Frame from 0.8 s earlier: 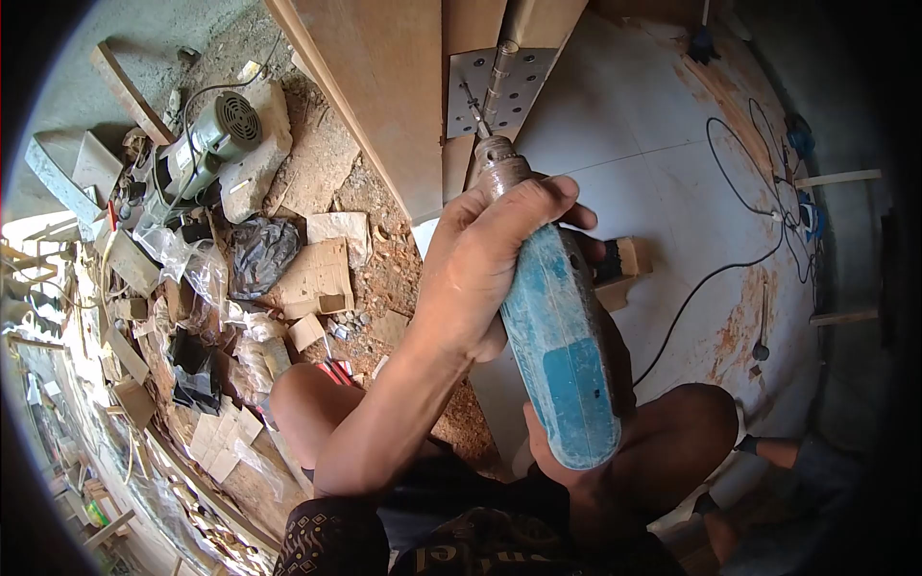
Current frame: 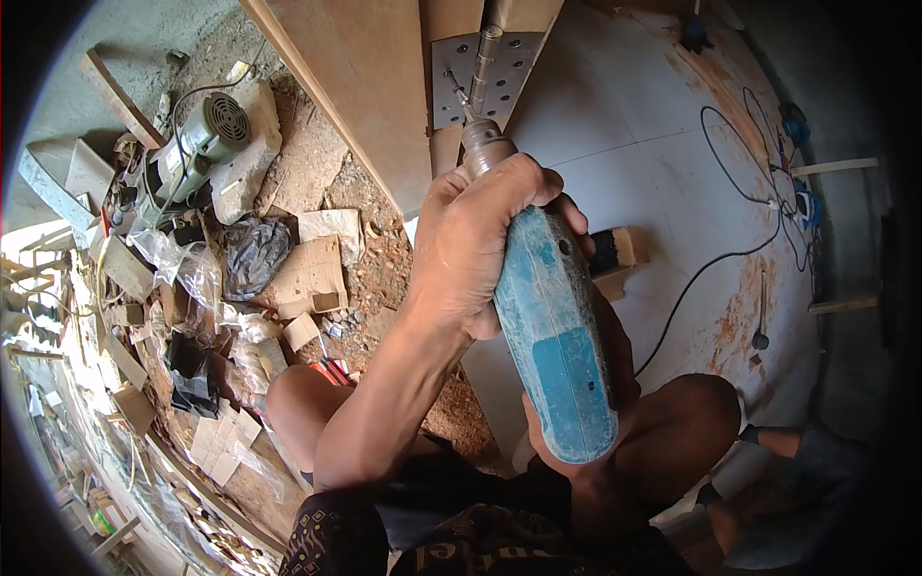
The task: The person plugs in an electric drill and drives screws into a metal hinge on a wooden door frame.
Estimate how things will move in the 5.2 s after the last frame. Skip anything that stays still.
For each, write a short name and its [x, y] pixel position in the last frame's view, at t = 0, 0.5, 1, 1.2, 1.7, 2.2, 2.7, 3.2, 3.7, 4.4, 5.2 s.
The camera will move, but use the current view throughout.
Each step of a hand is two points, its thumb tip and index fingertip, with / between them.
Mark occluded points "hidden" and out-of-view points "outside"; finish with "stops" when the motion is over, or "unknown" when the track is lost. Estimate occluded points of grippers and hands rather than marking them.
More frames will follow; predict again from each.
teal electric drill: [545, 300] [540, 295] [535, 285] [536, 281] [534, 264] [529, 261] [529, 314] [499, 393] [508, 412] [506, 430] [493, 434]
left hand: [545, 179]/[543, 180] [543, 172]/[554, 187] [533, 161]/[548, 175] [534, 158]/[549, 173] [530, 159]/[538, 166] [516, 142]/[535, 151] [540, 219]/[546, 222] [530, 342]/[526, 342] [542, 365]/[539, 367] [534, 379]/[529, 381] [523, 390]/[519, 392]
right hand: [531, 400]/[570, 366] [538, 383]/[588, 302] [523, 377]/[594, 288] [526, 364]/[599, 278] [554, 352]/[601, 265] [526, 352]/[607, 256] [564, 414]/[577, 289] [588, 257]/[589, 250] [598, 252]/[596, 244] [517, 275]/[501, 278] [506, 294]/[492, 306]

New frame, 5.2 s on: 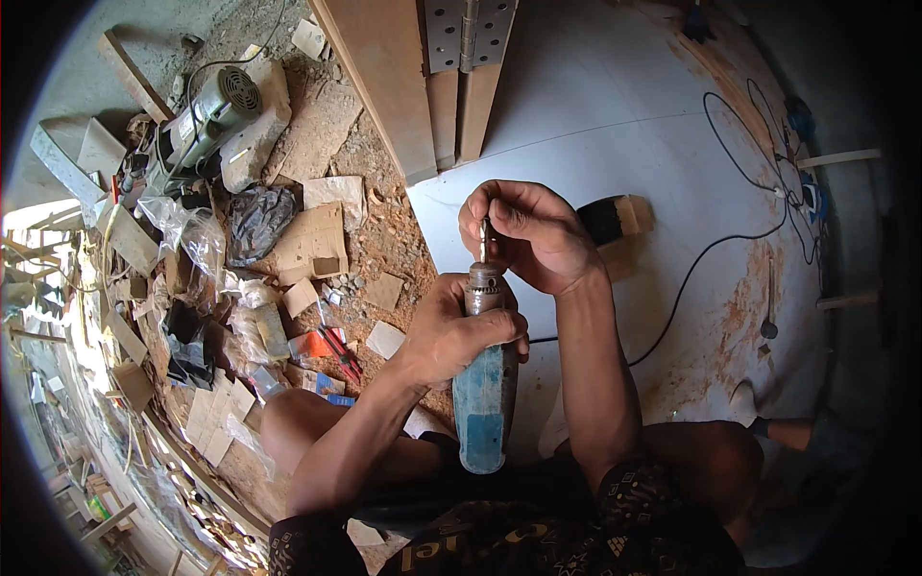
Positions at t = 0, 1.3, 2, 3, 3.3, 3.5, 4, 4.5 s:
teal electric drill: [486, 372] [500, 229] [501, 217] [500, 215] [503, 213] [505, 213] [504, 203] [499, 187]
dark screw: [487, 216] [446, 68] [444, 55] [442, 53] stops
left hand: [518, 320]/[514, 324] [507, 110]/[505, 152] [508, 100]/[508, 135] [504, 99]/[507, 127] [507, 97]/[513, 114] [510, 97]/[518, 114] [507, 91]/[516, 103] [502, 82]/[504, 97]
right hand: [495, 201]/[482, 221] [482, 313]/[551, 241] [486, 298]/[552, 225] [492, 297]/[546, 216] [500, 298]/[553, 212] [502, 296]/[553, 212] [502, 283]/[551, 200] [501, 265]/[550, 179]

